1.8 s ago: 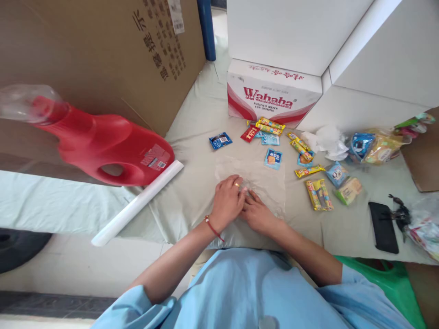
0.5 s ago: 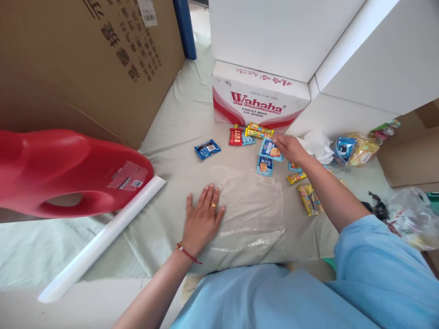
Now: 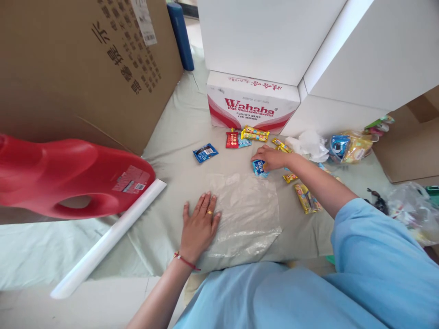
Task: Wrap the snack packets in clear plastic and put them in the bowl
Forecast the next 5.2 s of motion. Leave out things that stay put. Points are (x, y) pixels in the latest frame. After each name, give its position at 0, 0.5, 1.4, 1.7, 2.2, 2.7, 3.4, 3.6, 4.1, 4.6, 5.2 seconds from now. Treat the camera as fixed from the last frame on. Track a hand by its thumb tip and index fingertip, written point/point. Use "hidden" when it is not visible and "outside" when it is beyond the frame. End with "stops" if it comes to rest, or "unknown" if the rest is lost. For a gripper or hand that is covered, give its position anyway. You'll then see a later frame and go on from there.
clear plastic wrap sheet: (241, 215) (241, 215) (241, 215) (241, 215) (241, 215) (241, 215) (238, 203) (238, 200) (241, 200) (243, 199) (244, 195)
light blue cracker packet: (261, 164) (270, 156) (238, 206) (238, 206) (238, 206) hidden hidden hidden hidden hidden hidden
light blue cracker packet: (259, 169) (270, 159) (241, 210) (241, 210) (241, 210) hidden hidden hidden hidden hidden hidden
light blue cracker packet: hidden hidden hidden hidden (280, 166) (236, 208) (238, 207) (238, 207) (238, 207) (238, 209) (243, 206)
yellow snack bar: (289, 177) hidden hidden (291, 155) (297, 176) stops
left hand: (218, 213)/(217, 195) (218, 213)/(217, 196) (219, 213)/(218, 195) (217, 213)/(217, 195) (217, 213)/(213, 195) (210, 215)/(206, 196) (206, 200)/(204, 204) (202, 191)/(200, 189) (226, 232)/(233, 230) (226, 214)/(231, 208) (237, 206)/(240, 199)
right hand: (265, 168)/(254, 163) (277, 160)/(272, 154) (274, 169)/(277, 167) (291, 165)/(293, 164) (288, 165)/(287, 166) (249, 221)/(246, 221) (267, 204)/(267, 209) (269, 181)/(269, 184) (268, 222)/(265, 219) (276, 187)/(276, 189) (244, 178)/(244, 179)

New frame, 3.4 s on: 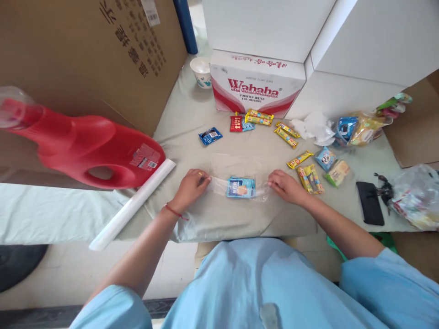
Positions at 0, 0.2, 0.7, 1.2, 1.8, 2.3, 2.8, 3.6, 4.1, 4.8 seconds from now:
clear plastic wrap sheet: (240, 183) (241, 181) (243, 181) (245, 179) (246, 176) (237, 185) (238, 186) (232, 182) (230, 181) (290, 187)
light blue cracker packet: (241, 187) (241, 187) (241, 187) (240, 187) (246, 186) (232, 186) (233, 186) (232, 182) (230, 181) (290, 187)
left hand: (210, 179)/(209, 183) (206, 171)/(204, 170) (229, 207)/(235, 206) (229, 191)/(233, 186) (240, 186)/(242, 180) (217, 185)/(214, 176) (223, 185)/(222, 188) (244, 200)/(248, 191) (216, 215)/(223, 212) (241, 196)/(243, 195)
right hand: (268, 184)/(268, 189) (270, 163)/(271, 166) (269, 201)/(266, 198) (278, 169)/(278, 171) (246, 161)/(246, 161) (241, 194)/(231, 194) (245, 197)/(230, 194) (242, 179)/(244, 180) (228, 193)/(230, 179) (298, 182)/(291, 180)

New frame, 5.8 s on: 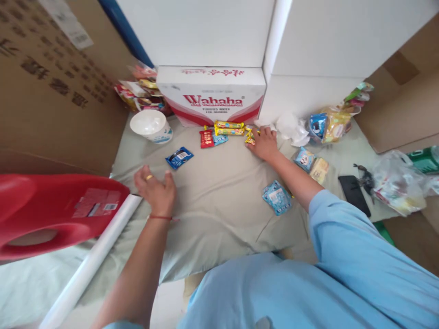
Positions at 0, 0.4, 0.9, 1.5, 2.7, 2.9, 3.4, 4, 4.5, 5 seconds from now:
dark blue snack packet: (179, 158) (218, 145) stops
yellow snack bar: (250, 139) (239, 153) stops
pair of yellow snack bars: (252, 133) (232, 137) (237, 142) stops
white paper bowl: (152, 126) (152, 126) (150, 124) (215, 188) (229, 196) (252, 206) (384, 130) hidden hidden hidden
pink plastic bowl: (144, 101) (144, 101) (144, 101) (144, 101) (144, 101) (144, 101) (144, 101) (144, 101) (147, 107) (183, 174)
heap of assorted snack packets: (141, 91) (141, 91) (141, 91) (141, 91) (141, 91) (141, 91) (141, 91) (141, 91) (141, 95) (187, 167)
left hand: (168, 172)/(146, 166) (219, 155)/(205, 145) (161, 135)/(159, 133) (210, 210)/(217, 204) (213, 215)/(224, 214) (231, 218)/(243, 220) (219, 208)/(221, 202) (171, 170)/(172, 169) (169, 114)/(162, 117) (189, 200)/(186, 201)
right hand: (247, 143)/(253, 129) (231, 143)/(236, 133) (243, 136)/(241, 137) (215, 192)/(207, 186) unknown

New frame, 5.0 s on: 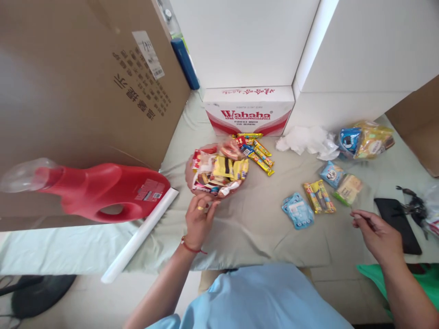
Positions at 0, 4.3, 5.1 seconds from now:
pink plastic bowl: (214, 175) (326, 235) hidden
heap of assorted snack packets: (218, 170) (245, 148) (245, 148)
left hand: (217, 198)/(214, 199) (263, 197)/(274, 196) (220, 231)/(223, 227)
right hand: (355, 216)/(352, 212) (397, 293)/(375, 260) unknown

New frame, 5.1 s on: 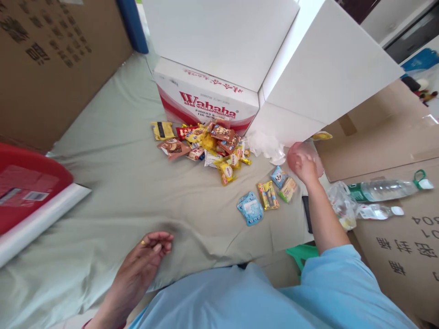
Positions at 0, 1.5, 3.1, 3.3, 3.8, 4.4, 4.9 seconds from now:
wrapped green and yellow snack bundle: (288, 189) (288, 189) (288, 189) (287, 186) (300, 179) (296, 160) (298, 162)
wad of white plastic covers: hidden (197, 220) (192, 228) stops
left hand: (162, 241)/(166, 235) (198, 225)/(192, 204) (193, 230)/(189, 216) stops

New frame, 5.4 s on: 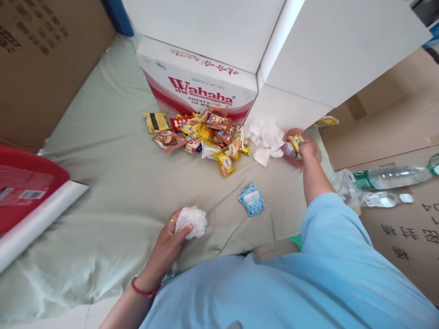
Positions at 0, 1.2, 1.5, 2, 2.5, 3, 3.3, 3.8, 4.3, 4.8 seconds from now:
clear plastic wrap sheet: (252, 199) (304, 151) (293, 155) (298, 158) stops
light blue cracker packet: (252, 199) (304, 151) (293, 155) (298, 158) stops
wad of white plastic covers: (191, 221) (192, 222) (191, 223) (196, 220) (210, 189) (220, 197) (220, 197) (233, 184) hidden hidden
clear plastic cover: hidden hidden hidden hidden (267, 184) (237, 199) (202, 211) (180, 217) (199, 207) (207, 213)
left hand: (194, 221)/(190, 209) (194, 222)/(191, 209) (193, 223)/(189, 209) (190, 213)/(196, 204) (201, 187)/(201, 165) (228, 211)/(228, 210) (194, 213)/(187, 220) (176, 230)/(170, 229) (188, 223)/(188, 222) (179, 216)/(177, 219)
right hand: (297, 135)/(299, 140) (309, 145)/(306, 144) (298, 150)/(297, 148) (216, 218)/(215, 205) (258, 188)/(261, 185) (233, 212)/(238, 209) (241, 198)/(250, 186) (238, 183)/(239, 177) (220, 198)/(219, 176) (227, 198)/(229, 198)

